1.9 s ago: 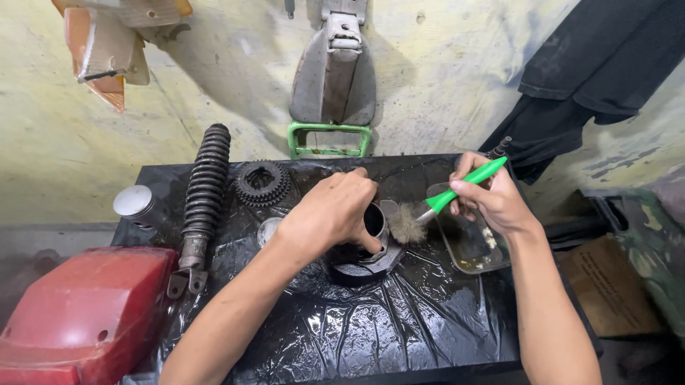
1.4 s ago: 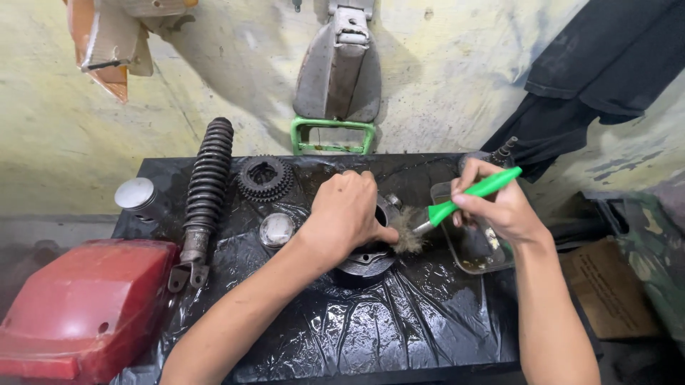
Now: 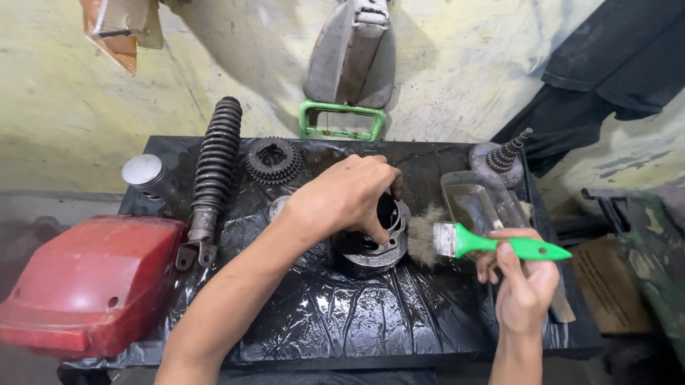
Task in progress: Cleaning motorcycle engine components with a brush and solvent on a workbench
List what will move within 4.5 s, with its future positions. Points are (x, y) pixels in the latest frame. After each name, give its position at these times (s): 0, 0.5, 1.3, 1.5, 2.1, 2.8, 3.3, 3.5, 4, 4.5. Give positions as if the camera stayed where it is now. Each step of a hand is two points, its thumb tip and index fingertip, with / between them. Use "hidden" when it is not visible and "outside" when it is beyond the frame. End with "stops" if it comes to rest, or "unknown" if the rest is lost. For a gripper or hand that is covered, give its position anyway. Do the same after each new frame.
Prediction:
green-handled paintbrush: (471, 243) (469, 281) (447, 204) (446, 192) (451, 192) (444, 198) (448, 196) (452, 193) (448, 196) (448, 201)
left hand: (383, 250)/(378, 198) (391, 239)/(371, 191) (386, 243)/(369, 193) (384, 243)/(370, 192) (376, 235)/(371, 187) stops
right hand: (505, 245)/(495, 240) (501, 286)/(492, 277) (460, 189)/(454, 188) (457, 172)/(453, 174) (463, 171)/(454, 173) (454, 176)/(443, 179) (457, 178)/(448, 183) (463, 175)/(455, 179) (459, 175)/(450, 177) (459, 182)/(448, 185)

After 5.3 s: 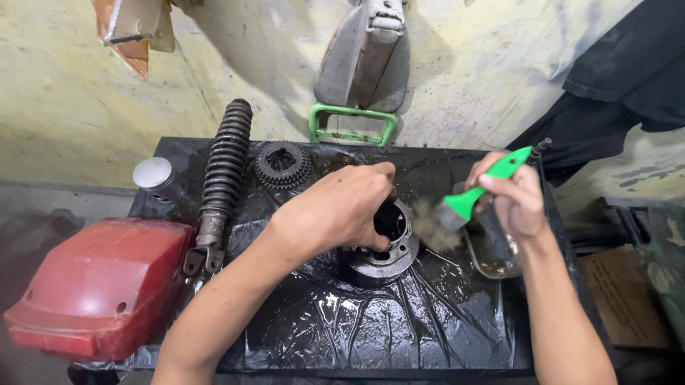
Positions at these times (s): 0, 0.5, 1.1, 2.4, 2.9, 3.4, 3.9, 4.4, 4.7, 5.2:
green-handled paintbrush: (467, 201) (436, 309) (470, 291) (456, 293) (426, 299) (397, 320) (374, 320) (418, 320) (432, 316) (389, 312)
left hand: (378, 250)/(378, 195) (378, 249)/(365, 212) (382, 254)/(363, 211) (380, 251)/(365, 211) (380, 250)/(368, 209) (381, 249)/(369, 208) (383, 246)/(369, 208) (384, 249)/(370, 210) (383, 248)/(370, 208) (389, 238)/(387, 178)
right hand: (485, 181)/(473, 181) (448, 316)/(446, 311) (493, 292)/(488, 292) (481, 292)/(476, 294) (444, 303)/(441, 294) (405, 335)/(405, 328) (376, 337)/(375, 331) (429, 345)/(415, 341) (444, 339)/(432, 339) (401, 337)/(387, 331)

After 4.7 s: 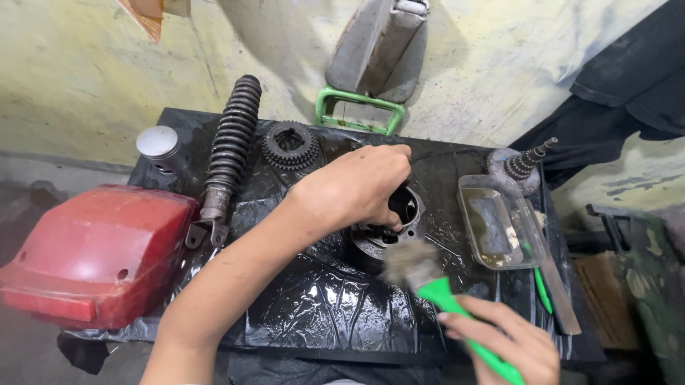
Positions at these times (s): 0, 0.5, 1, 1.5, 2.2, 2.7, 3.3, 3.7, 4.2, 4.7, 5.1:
green-handled paintbrush: (443, 299) (401, 294) (407, 298) (368, 291) (366, 273) (341, 229) (341, 211) (345, 221) (347, 271) (352, 275) (358, 275)
finned metal engine cylinder block: (385, 225) (383, 220) (383, 220) (383, 220) (377, 221) (364, 234) (373, 237) (371, 237) (371, 222) (374, 221) (378, 222)
left hand: (393, 233)/(383, 192) (403, 221)/(403, 162) (389, 83)/(386, 43) (401, 95)/(395, 84) (407, 185)/(391, 182) (406, 187)/(389, 181) (379, 170)/(382, 176) (387, 174)/(385, 176) (406, 189)/(394, 176) stops
right hand: (454, 322)/(443, 321) (412, 318)/(399, 312) (400, 320)/(404, 314) (389, 330)/(367, 318) (384, 310)/(367, 299) (354, 240)/(339, 233) (380, 215)/(343, 218) (379, 229)/(344, 233) (388, 259)/(353, 285) (365, 277)/(356, 287) (384, 272)/(361, 286)

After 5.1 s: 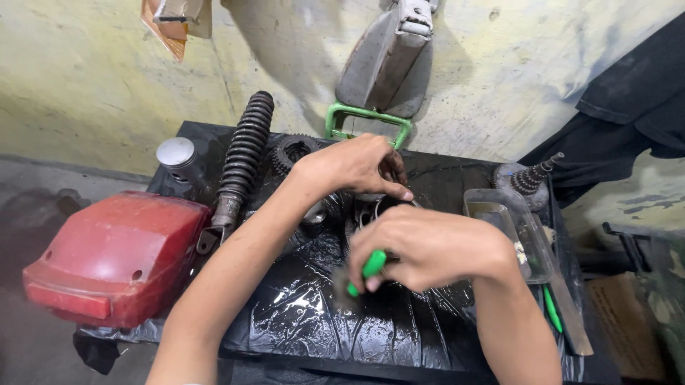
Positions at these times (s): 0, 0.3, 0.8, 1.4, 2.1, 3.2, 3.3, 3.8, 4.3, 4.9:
green-handled paintbrush: (360, 279) (393, 274) (354, 287) (356, 261) (360, 263) (358, 252) (378, 274) (387, 262) (365, 265) (384, 266)
right hand: (385, 277)/(362, 290) (399, 277)/(396, 287) (367, 295)/(358, 301) (361, 275)/(367, 282) (368, 277)/(353, 284) (362, 277)/(355, 259) (384, 288)/(373, 283) (394, 271)/(378, 267) (382, 271)/(369, 274) (387, 271)/(382, 275)

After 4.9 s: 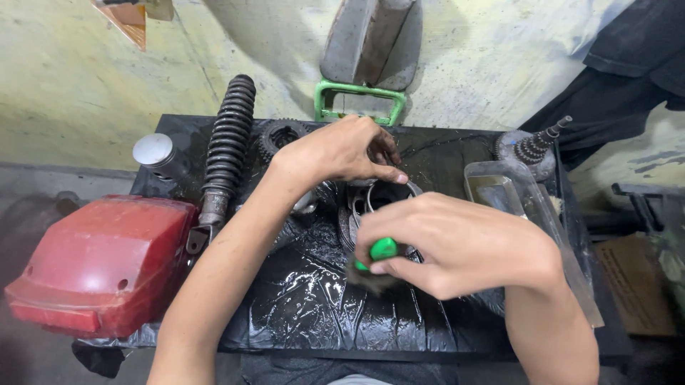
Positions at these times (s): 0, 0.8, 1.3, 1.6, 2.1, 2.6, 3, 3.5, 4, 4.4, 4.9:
green-handled paintbrush: (374, 261) (382, 236) (422, 231) (416, 230) (399, 227) (440, 212) (397, 222) (451, 216) (396, 226) (413, 239) (386, 227)
left hand: (407, 183)/(394, 167) (401, 176)/(395, 164) (406, 182)/(392, 165) (406, 182)/(393, 168) (394, 174)/(396, 164) (406, 183)/(392, 170) (399, 176)/(394, 167) (406, 184)/(394, 167) (391, 173)/(396, 167) (405, 183)/(395, 166) (393, 176)/(396, 163)
right hand: (376, 267)/(372, 271) (387, 240)/(383, 241) (428, 239)/(425, 246) (426, 232)/(421, 241) (398, 226)/(395, 229) (439, 209)/(436, 214) (400, 223)/(392, 227) (448, 212)/(442, 222) (392, 229)/(386, 229) (427, 242)/(422, 250) (414, 230)/(394, 245)

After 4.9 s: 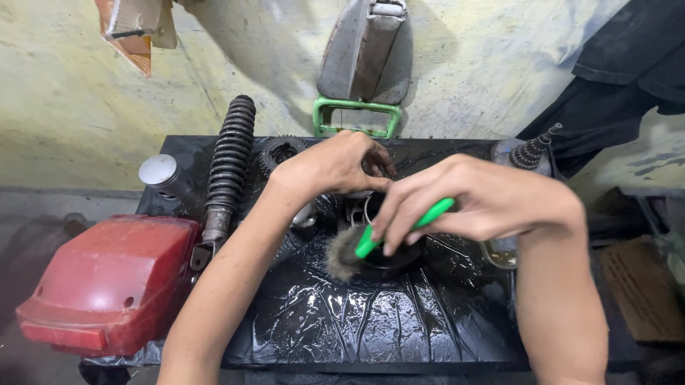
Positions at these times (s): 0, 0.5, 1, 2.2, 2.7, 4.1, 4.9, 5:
green-handled paintbrush: (380, 236) (449, 235) (408, 249) (457, 203) (464, 199) (459, 206) (455, 196) (458, 189)
left hand: (389, 187)/(392, 175) (402, 195)/(389, 178) stops
right hand: (407, 238)/(388, 254) (462, 228)/(451, 244) (430, 249)/(427, 265) (460, 189)/(446, 194) (465, 188)/(451, 191) (462, 191)/(449, 193) (453, 181)/(439, 179) (456, 173)/(446, 171)

